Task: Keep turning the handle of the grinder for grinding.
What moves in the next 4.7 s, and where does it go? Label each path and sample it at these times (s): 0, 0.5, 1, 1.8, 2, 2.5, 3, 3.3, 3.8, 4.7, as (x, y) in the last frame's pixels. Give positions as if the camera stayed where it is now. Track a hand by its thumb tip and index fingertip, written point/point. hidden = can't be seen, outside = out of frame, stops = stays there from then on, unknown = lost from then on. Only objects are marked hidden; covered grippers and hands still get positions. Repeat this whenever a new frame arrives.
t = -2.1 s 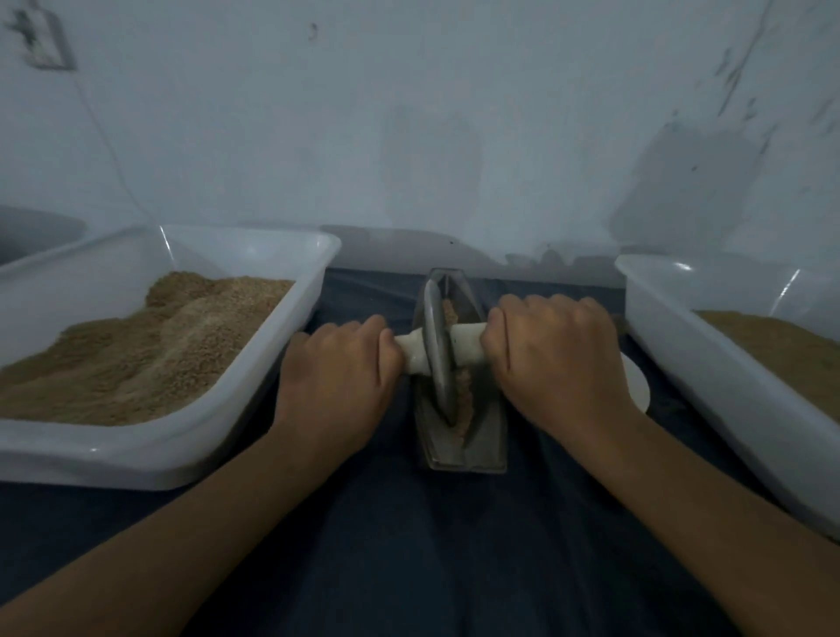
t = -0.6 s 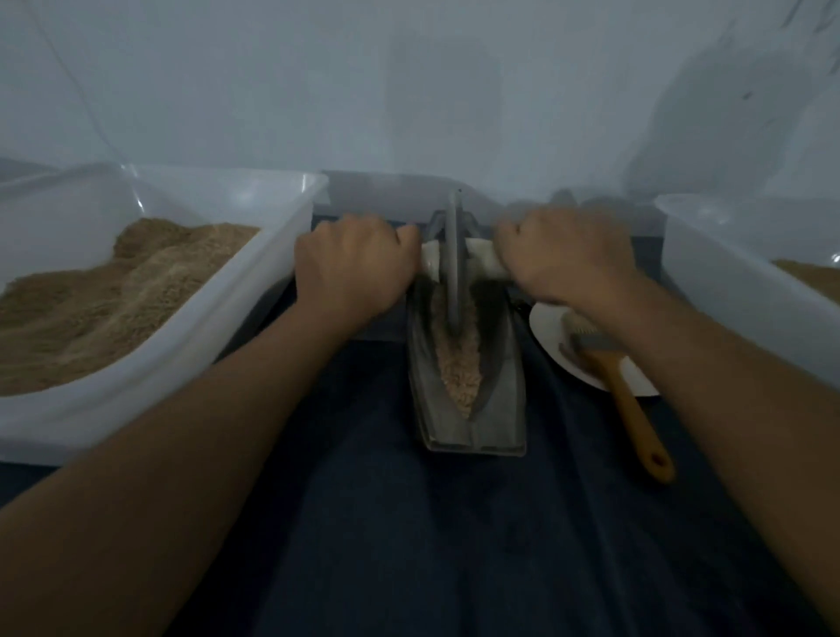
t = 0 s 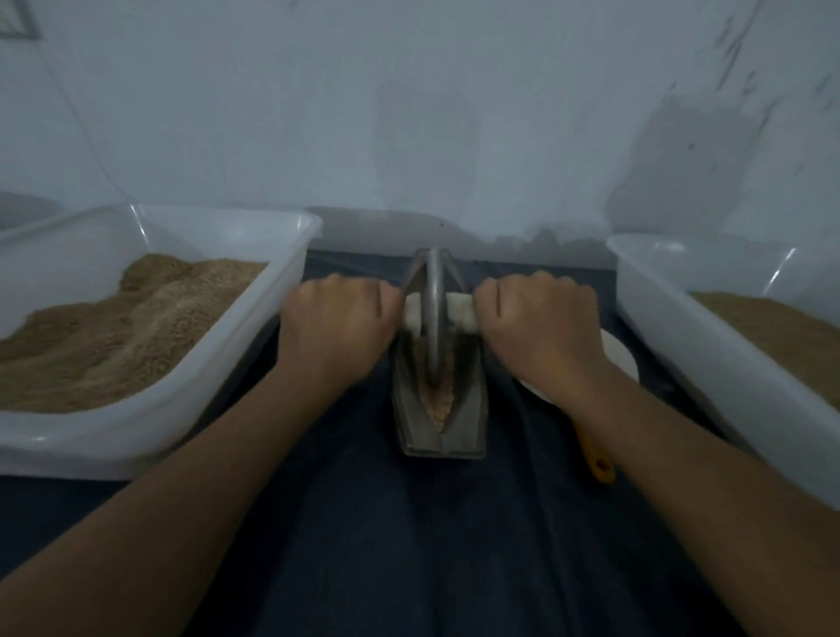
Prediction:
metal grinding wheel with white-wrapped handle: (436, 313) (437, 296) (426, 288) (434, 284) (432, 277) (423, 318) (448, 280) (443, 287) (434, 316) (428, 294)
left hand: (361, 322)/(356, 324) (371, 284)/(368, 286) (378, 277)/(376, 277) (388, 264)/(385, 268) (384, 262)/(386, 267) (377, 291)/(368, 330) (407, 248)/(395, 253) (400, 252)/(388, 261) (353, 336)/(358, 334) (375, 286)/(373, 283)
right hand: (510, 295)/(507, 315) (478, 268)/(504, 297) (483, 271)/(486, 283) (482, 280)/(484, 284) (493, 280)/(483, 282) (496, 293)/(484, 303) (490, 287)/(483, 296) (489, 279)/(485, 288) (513, 281)/(501, 307) (471, 248)/(488, 287)

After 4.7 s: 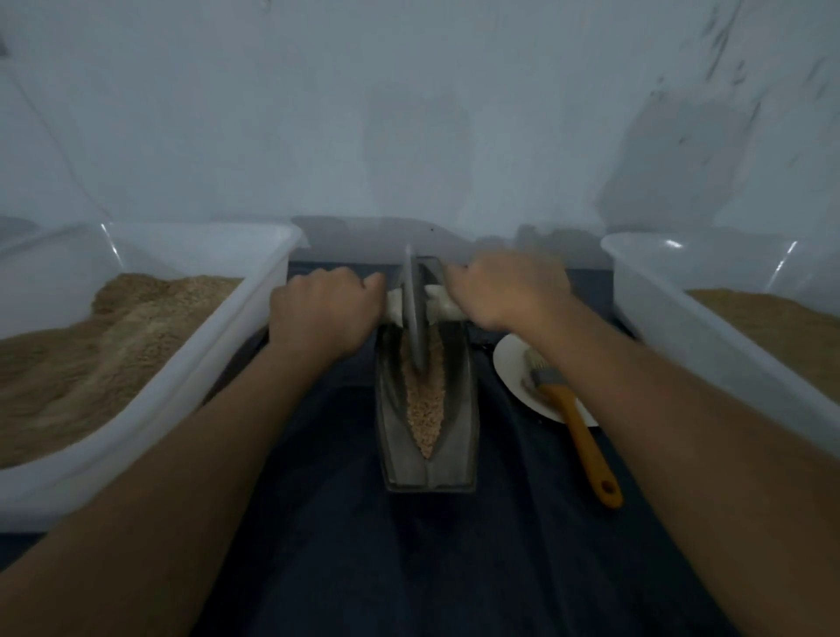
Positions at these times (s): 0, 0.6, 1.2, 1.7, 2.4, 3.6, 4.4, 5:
metal grinding wheel with white-wrapped handle: (415, 306) (432, 310) (416, 304) (436, 315) (420, 311) (417, 329) (436, 294) (423, 339)
left hand: (359, 299)/(356, 296) (394, 282)/(372, 280) (368, 288)/(358, 287) (381, 288)/(363, 299) (349, 321)/(346, 319) (356, 341)/(348, 334) (389, 261)/(374, 273) (353, 308)/(343, 343)
right hand: (458, 256)/(478, 296) (481, 281)/(499, 317) (463, 267)/(475, 297) (478, 303)/(485, 298) (462, 266)/(487, 295) (482, 290)/(496, 324) (467, 289)/(483, 300) (498, 306)/(514, 355)

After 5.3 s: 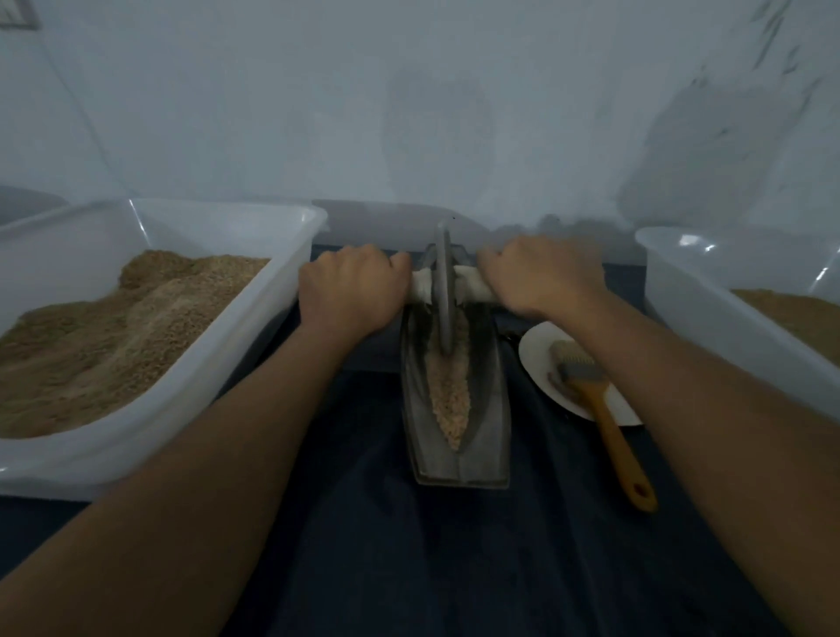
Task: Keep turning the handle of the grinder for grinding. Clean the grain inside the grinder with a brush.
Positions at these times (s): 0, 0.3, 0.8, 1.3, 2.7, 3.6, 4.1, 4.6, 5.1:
metal grinding wheel with white-wrapped handle: (445, 286) (448, 299) (454, 327) (458, 311) (446, 315) (426, 249) (408, 237) (400, 248) (391, 245)
orange-handled brush: (602, 418) (602, 418) (602, 418) (602, 418) (597, 417) (641, 263) (541, 223) (490, 233) (495, 260)
left hand: (380, 266)/(376, 274) (374, 291)/(376, 299) (383, 303)/(376, 328) (388, 278)/(386, 304) (393, 339)/(393, 316) (391, 306)/(379, 275) (396, 303)/(385, 287) (394, 305)/(390, 300) (389, 300)/(388, 299)
right hand: (498, 261)/(515, 277) (505, 270)/(525, 283) (534, 296)/(544, 343) (532, 305)/(540, 327) (628, 458)/(577, 434) (645, 253)/(656, 253) (567, 185)/(577, 205) (507, 202)/(508, 222) (517, 212)/(529, 243)

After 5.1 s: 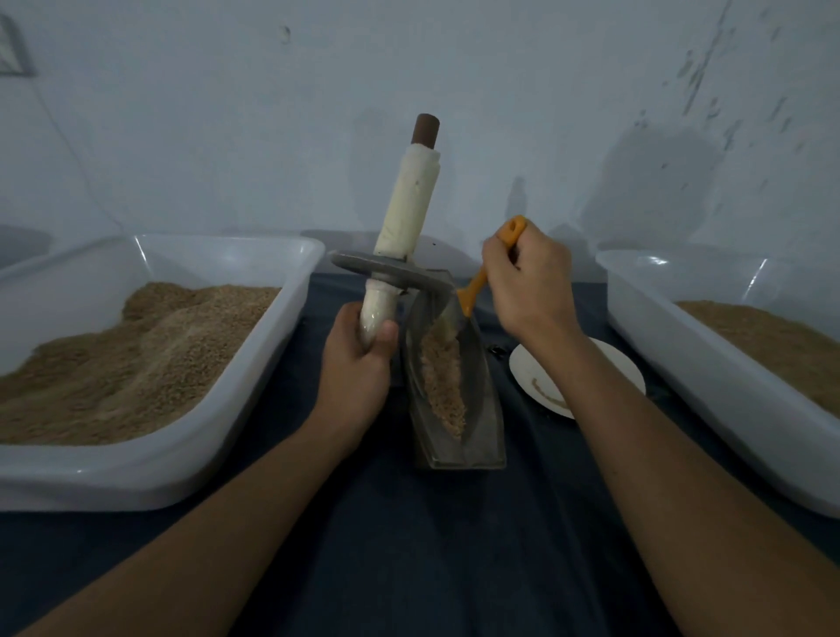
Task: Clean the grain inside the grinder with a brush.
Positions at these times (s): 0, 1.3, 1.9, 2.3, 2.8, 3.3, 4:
orange-handled brush: (478, 282) (481, 282) (473, 283) (472, 291) (494, 311) (475, 315) (472, 318)
right hand: (496, 241)/(507, 267) (493, 244)/(505, 274) (485, 249)/(498, 277) (483, 254)/(501, 281) (513, 226)/(529, 264) (493, 250)/(509, 284) (483, 249)/(500, 287)

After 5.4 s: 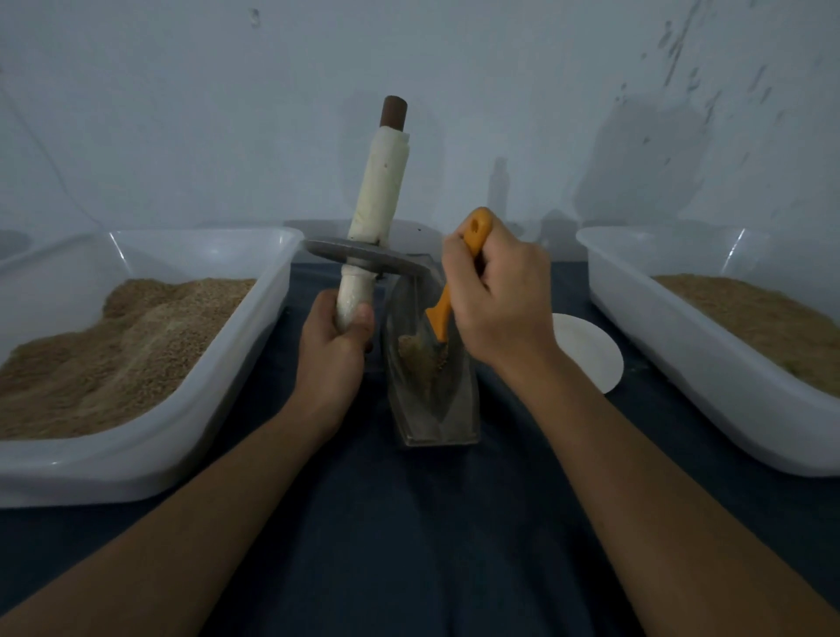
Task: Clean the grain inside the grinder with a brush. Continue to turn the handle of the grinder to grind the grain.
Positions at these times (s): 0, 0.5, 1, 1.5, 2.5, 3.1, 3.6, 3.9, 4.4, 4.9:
metal grinding wheel with white-wrapped handle: (364, 256) (362, 257) (361, 256) (362, 255) (370, 257) (361, 253) (381, 259) (410, 276) (410, 310) (425, 303)
orange-handled brush: (445, 302) (452, 286) (445, 293) (487, 275) (451, 308) (476, 257) (546, 311) (527, 378) (532, 383) (532, 383)
left hand: (361, 303)/(363, 311) (360, 303)/(361, 312) (357, 302)/(360, 309) (360, 303)/(364, 307) (364, 303)/(366, 310) (360, 302)/(361, 308) (370, 311)/(361, 307) (383, 323)/(372, 300) (355, 343)/(365, 302) (358, 333)/(362, 305)
right hand: (464, 232)/(477, 271) (478, 219)/(489, 259) (465, 222)/(480, 263) (512, 199)/(518, 242) (460, 234)/(474, 272) (496, 182)/(508, 224) (533, 313)/(523, 312) (549, 400)/(506, 394) (508, 307)/(467, 273) (471, 321)/(464, 303)

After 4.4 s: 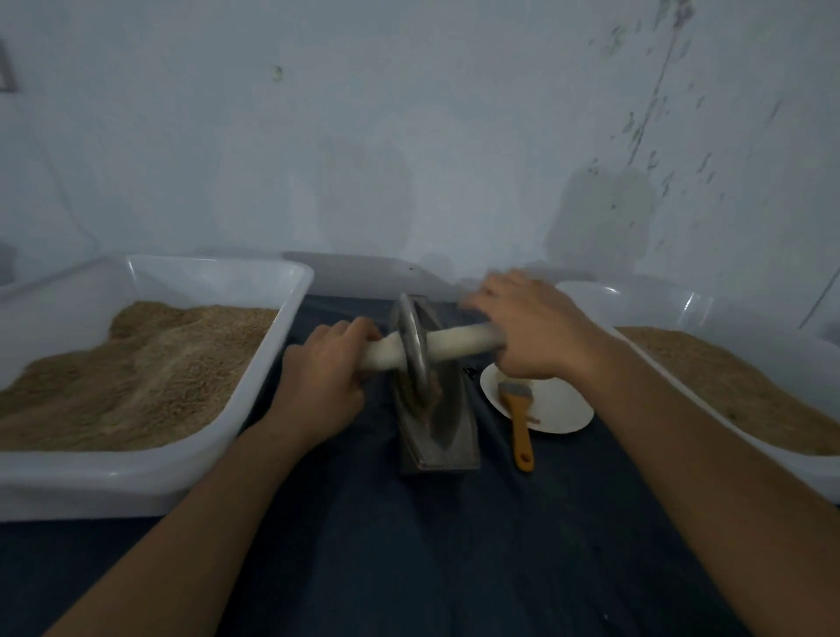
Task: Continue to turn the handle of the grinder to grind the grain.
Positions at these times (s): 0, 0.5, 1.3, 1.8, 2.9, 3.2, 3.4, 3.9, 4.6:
metal grinding wheel with white-wrapped handle: (415, 348) (425, 341) (420, 325) (415, 366) (423, 336) (427, 329) (419, 349) (422, 321) (417, 333)
left hand: (363, 376)/(375, 339) (363, 366)/(371, 341) (361, 332)/(366, 321) (355, 386)/(360, 363) (360, 338)/(367, 334) (366, 325)/(374, 325) (350, 365)/(360, 351) (364, 323)/(369, 318) (361, 342)/(366, 328)
right hand: (501, 351)/(466, 319) (464, 360)/(459, 343) (463, 346)/(470, 337) (492, 375)/(493, 359) (461, 352)/(474, 343) (456, 350)/(473, 342) (472, 360)/(480, 354) (460, 341)/(466, 334) (467, 352)/(470, 343)

